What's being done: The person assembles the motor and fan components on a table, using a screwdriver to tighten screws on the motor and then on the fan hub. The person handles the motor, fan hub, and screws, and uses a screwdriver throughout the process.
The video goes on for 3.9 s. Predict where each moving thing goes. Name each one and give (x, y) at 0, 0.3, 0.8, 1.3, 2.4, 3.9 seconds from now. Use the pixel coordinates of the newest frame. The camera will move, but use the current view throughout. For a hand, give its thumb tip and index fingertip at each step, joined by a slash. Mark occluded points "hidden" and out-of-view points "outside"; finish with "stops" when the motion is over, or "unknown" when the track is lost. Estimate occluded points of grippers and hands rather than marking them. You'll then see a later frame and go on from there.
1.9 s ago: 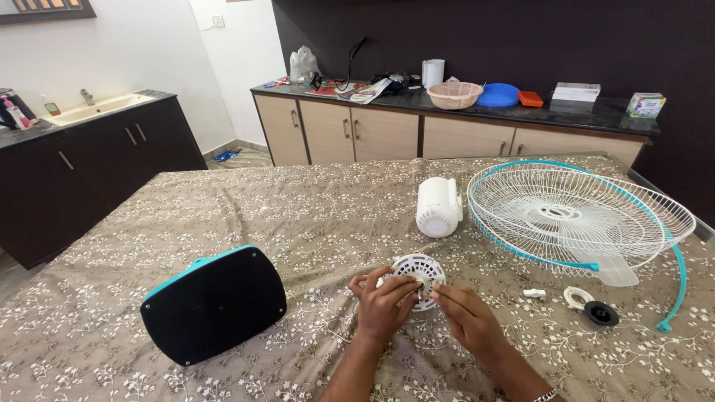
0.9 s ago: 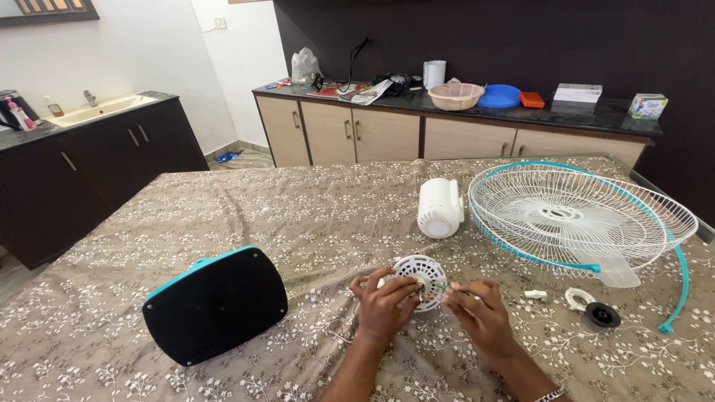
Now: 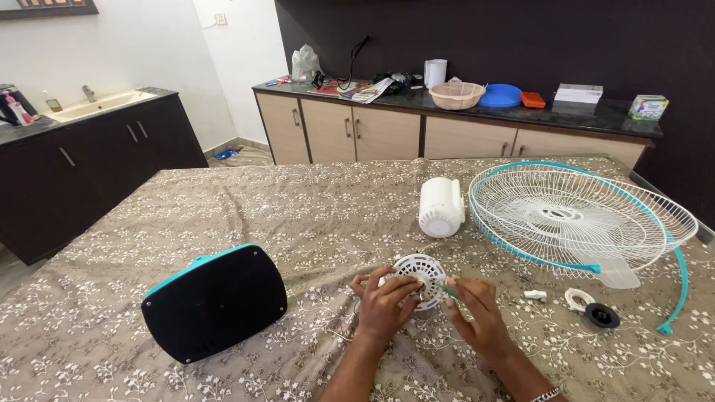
green-handled screwdriver: (445, 288) (443, 291) (443, 287) (445, 287) (480, 278) (448, 292)
right hand: (450, 305)/(453, 284) (443, 309)/(442, 296) (447, 308)/(444, 289) (444, 305)/(443, 285) (478, 277)/(475, 271) (433, 294)/(442, 264)

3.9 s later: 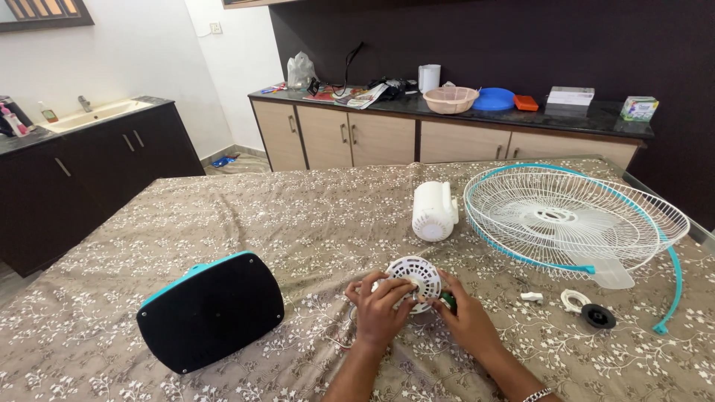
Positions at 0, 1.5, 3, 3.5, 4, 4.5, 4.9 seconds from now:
green-handled screwdriver: (445, 297) (458, 293) (456, 300) (447, 292) (445, 292) (441, 291) (429, 293)
right hand: (430, 298)/(439, 269) (453, 299)/(450, 290) (446, 304)/(452, 293) (447, 303)/(453, 292) (444, 304)/(449, 294) (441, 306)/(444, 295) (438, 312)/(429, 300)

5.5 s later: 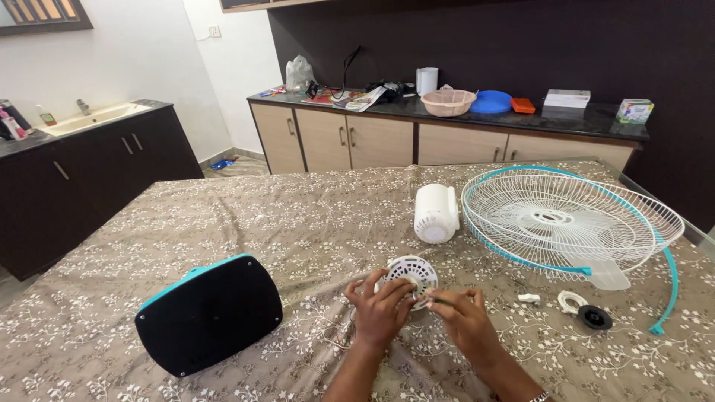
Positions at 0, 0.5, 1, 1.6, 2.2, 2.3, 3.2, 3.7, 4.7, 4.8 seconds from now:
green-handled screwdriver: (431, 298) (428, 299) (433, 304) (437, 306) (434, 311) (436, 313) (446, 311) (440, 314) (450, 298) (450, 299)
left hand: (416, 297)/(411, 286) (418, 298)/(412, 286) (418, 300)/(413, 289) (417, 301)/(413, 290) (418, 301)/(413, 290) (419, 303)/(415, 291) (417, 323)/(390, 267) (408, 312)/(388, 263) stops
right hand: (435, 312)/(432, 304) (436, 313)/(428, 301) (431, 312)/(433, 299) (431, 314)/(438, 300) (427, 317)/(421, 296) (426, 316)/(421, 297) (433, 308)/(431, 291) (427, 311)/(425, 295) (440, 300)/(440, 273) (440, 299)/(441, 273)

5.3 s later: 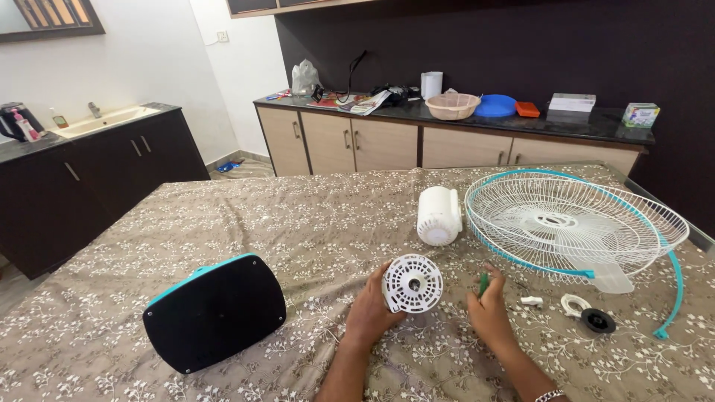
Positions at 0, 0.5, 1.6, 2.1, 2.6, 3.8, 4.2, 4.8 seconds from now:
green-handled screwdriver: (483, 287) (467, 299) (471, 302) (471, 302) hidden hidden hidden (467, 296)
small metal screw: hidden hidden (504, 305) (461, 291) (437, 281) hidden hidden hidden
right hand: (471, 291)/(486, 267) (467, 293)/(468, 289) (511, 309)/(510, 309) (465, 297)/(466, 296) (442, 285)/(437, 283) (421, 281)/(420, 277) (419, 278)/(424, 273) (460, 304)/(473, 296)

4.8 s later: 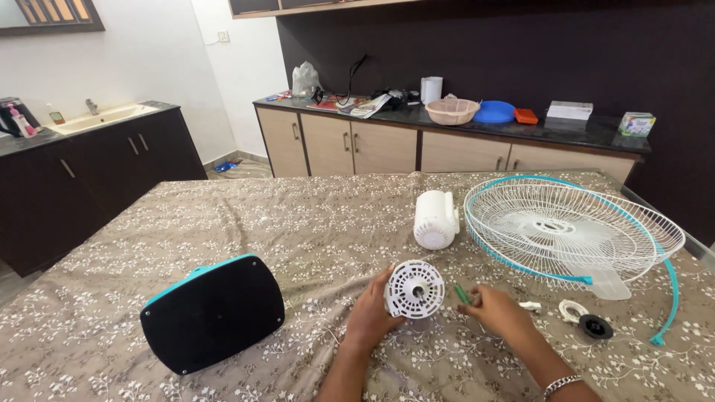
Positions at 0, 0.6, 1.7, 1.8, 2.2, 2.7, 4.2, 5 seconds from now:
green-handled screwdriver: (465, 299) (465, 270) (438, 290) (438, 290) (432, 292) (426, 284) (421, 278) (413, 283)
right hand: (458, 307)/(471, 300) (460, 277)/(460, 273) (430, 296)/(439, 282) (430, 297)/(441, 283) (425, 301)/(427, 281) (423, 294)/(428, 279) (424, 289)/(417, 262) (418, 294)/(410, 282)

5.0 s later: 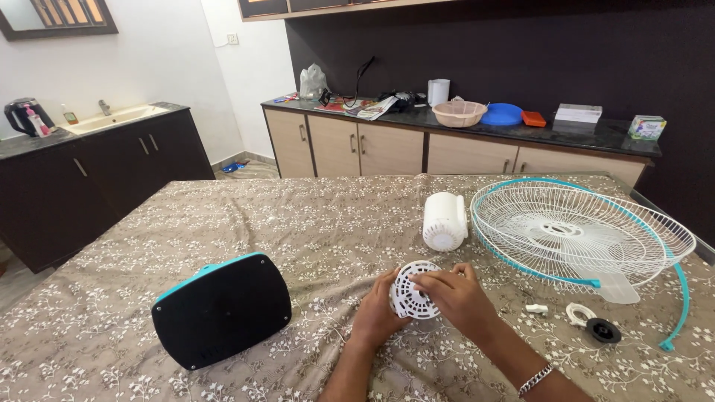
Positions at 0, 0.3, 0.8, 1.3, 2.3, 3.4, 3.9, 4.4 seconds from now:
green-handled screwdriver: (419, 283) (421, 281) (418, 282) (447, 292) (435, 296) (457, 272) (432, 277) (442, 279)
left hand: (414, 323)/(395, 271) (413, 323)/(397, 273) (415, 320)/(397, 273) (415, 328)/(410, 279) (420, 330)/(402, 270) (416, 288)/(418, 279) (420, 299)/(421, 288) (425, 305)/(432, 295)
right hand: (424, 294)/(416, 282) (423, 295)/(416, 275) (417, 291)/(415, 279) (432, 304)/(441, 295) (440, 306)/(430, 305) (459, 277)/(455, 269) (435, 283)/(439, 274) (442, 287)/(451, 274)

